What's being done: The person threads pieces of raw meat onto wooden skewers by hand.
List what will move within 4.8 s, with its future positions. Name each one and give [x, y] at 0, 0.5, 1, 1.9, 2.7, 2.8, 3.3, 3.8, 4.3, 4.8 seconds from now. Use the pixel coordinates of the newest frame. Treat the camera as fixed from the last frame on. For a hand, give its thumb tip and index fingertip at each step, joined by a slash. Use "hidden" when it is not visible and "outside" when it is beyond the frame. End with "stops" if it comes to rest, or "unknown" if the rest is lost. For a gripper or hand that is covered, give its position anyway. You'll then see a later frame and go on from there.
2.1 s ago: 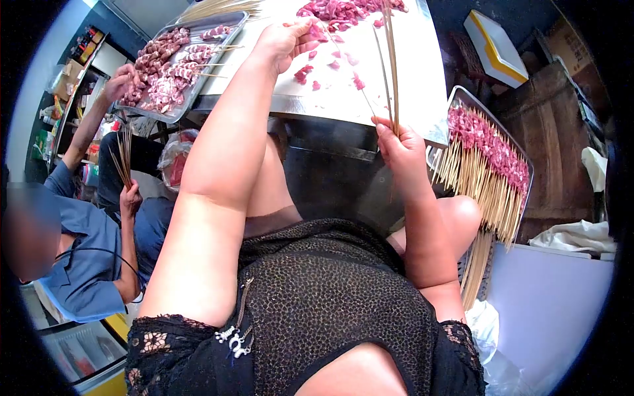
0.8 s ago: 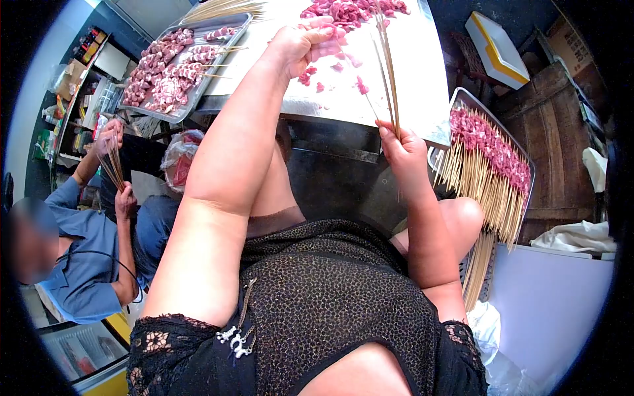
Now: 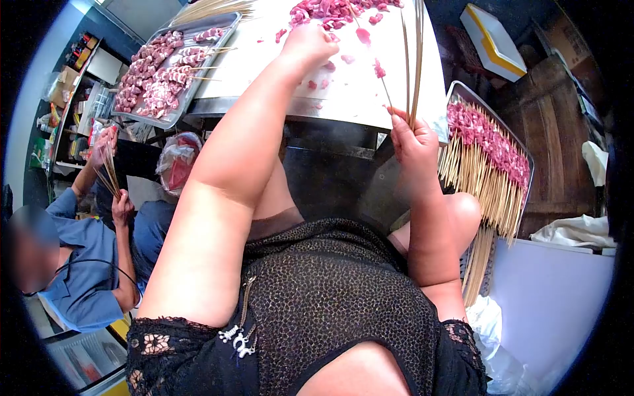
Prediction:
bundle of bare wooden skewers: [413, 87] [397, 89] [398, 91] [404, 81] [404, 87] [400, 88] [401, 89] [403, 89] [404, 86] [398, 91]
wooden skewer with meat: [378, 67] [361, 80] [361, 81] [364, 65] [364, 75] [360, 78] [362, 79] [364, 79] [365, 72] [369, 79]
piece of raw meat: [364, 37] [342, 53] [340, 53] hidden hidden hidden hidden hidden hidden hidden
piece of raw meat: hidden [322, 11] [319, 9] [347, 24] [320, 16] [318, 12] [320, 11] [330, 17] [346, 26] hidden
left hand: [332, 48]/[331, 46] [313, 14]/[326, 12] [308, 11]/[322, 13] [337, 21]/[354, 26] [314, 18]/[324, 19] [313, 15]/[326, 15] [311, 12]/[324, 11] [323, 19]/[336, 18] [347, 26]/[361, 29] [360, 31]/[372, 34]
right hand: [396, 117]/[388, 110] [385, 127]/[376, 121] [387, 127]/[378, 121] [384, 117]/[374, 111] [391, 122]/[381, 115] [387, 126]/[378, 118] [390, 125]/[381, 121] [389, 125]/[380, 119] [388, 118]/[378, 113] [384, 125]/[375, 119]

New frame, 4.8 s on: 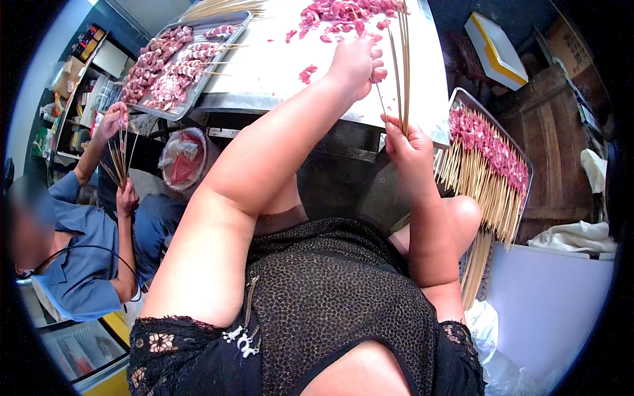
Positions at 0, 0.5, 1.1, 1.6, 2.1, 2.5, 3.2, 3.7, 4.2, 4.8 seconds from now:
bundle of bare wooden skewers: [404, 93] [436, 94] [393, 99] [390, 103] [398, 103] [401, 103] stops
wooden skewer with meat: [376, 81] [414, 93] stops
wooden skewer with meat: hidden hidden hidden hidden [374, 104] [378, 98] [380, 94] [378, 91] stops
piece of raw meat: hidden [325, 38] [325, 41] [338, 39] [341, 28] [340, 25] [343, 20] [348, 26] stops
left hand: [370, 35]/[382, 38] [324, 27]/[322, 34] [322, 39]/[325, 43] [327, 29]/[332, 30] [332, 24]/[335, 23] [348, 30]/[350, 27] [350, 26]/[348, 21] [347, 25]/[355, 30] stops
right hand: [390, 125]/[382, 119] [440, 123]/[441, 113] [389, 125]/[377, 133] [384, 130]/[374, 129] [386, 125]/[380, 118] [386, 122]/[384, 114] [392, 123]/[389, 115] stops

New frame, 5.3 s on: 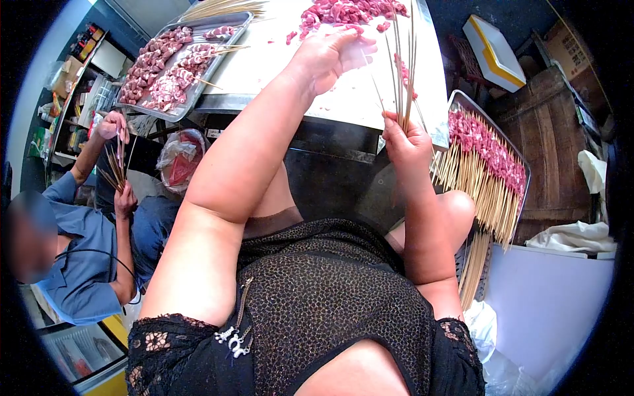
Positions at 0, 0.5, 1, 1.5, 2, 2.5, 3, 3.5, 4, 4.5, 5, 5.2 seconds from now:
bundle of bare wooden skewers: [403, 104] [404, 103] [395, 97] [392, 99] [411, 102] [420, 98] [417, 98] [405, 100] stops
wooden skewer with meat: [376, 89] [375, 83] [360, 73] [360, 78] [384, 82] [394, 76] [390, 77] [378, 82] [377, 85] stops
piece of raw meat: [357, 31] [361, 35] [345, 33] [351, 44] [385, 77] [395, 79] [392, 82] [380, 87] [379, 90] stops
pale piece of fatty meat: hidden hidden hidden hidden hidden hidden [335, 24] [315, 32] [315, 30] [337, 27] [340, 21] [340, 20]
left hand: [351, 31]/[363, 32] [356, 34]/[364, 34] [332, 17]/[351, 19] [342, 29]/[355, 33] [388, 69]/[402, 78] [335, 19]/[328, 22] [331, 19]/[332, 20] [323, 43]/[339, 37] [327, 32]/[322, 48] [328, 27]/[338, 29] [338, 21]/[346, 21] [337, 19]/[347, 20]
right hand: [388, 121]/[384, 114] [389, 121]/[388, 114] [383, 124]/[377, 115] [378, 125]/[369, 116] [393, 119]/[386, 109] [403, 114]/[395, 105] [401, 116]/[392, 108] [390, 119]/[384, 112] [391, 123]/[385, 115] stops

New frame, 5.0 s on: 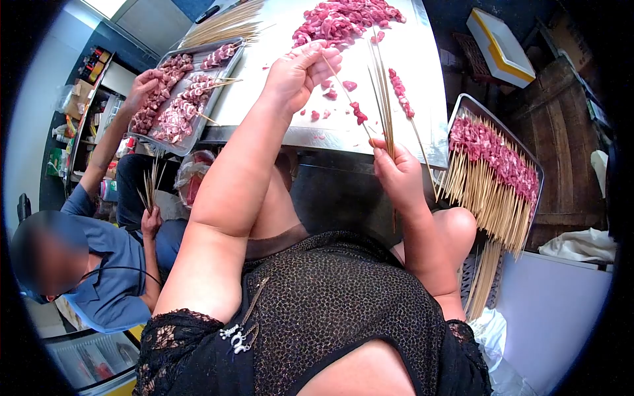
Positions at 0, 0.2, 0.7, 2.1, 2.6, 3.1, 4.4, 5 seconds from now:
wooden skewer with meat: [358, 113] [359, 113] [362, 109] [360, 112] [363, 112] [369, 106] [357, 114] [358, 114]
piece of raw meat: [361, 118] [362, 118] [365, 115] [363, 118] [366, 117] [370, 108] [360, 119] [361, 120]
pale piece of fatty meat: [319, 48] [318, 47] [329, 51] [336, 61] [341, 66] [364, 85] hidden hidden
left hand: [316, 49]/[326, 45] [315, 47]/[326, 45] [328, 51]/[339, 50] [312, 50]/[330, 48] [319, 52]/[335, 52] [352, 70]/[365, 74] [314, 51]/[321, 54] [314, 45]/[323, 47]

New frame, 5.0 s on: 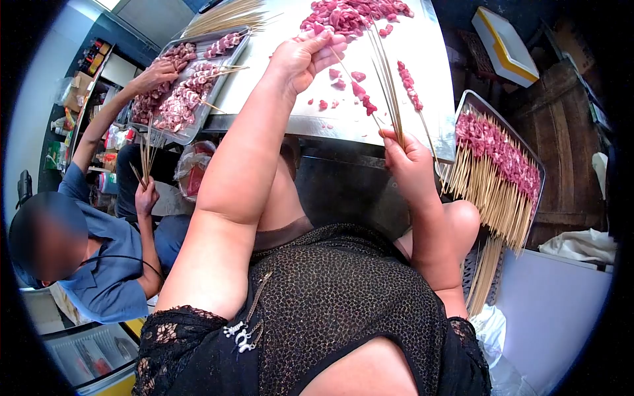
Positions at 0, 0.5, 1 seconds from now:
piece of raw meat: [319, 30] [336, 31] [342, 35]
left hand: [325, 32]/[334, 35] [341, 36]/[348, 38] [331, 34]/[346, 39]

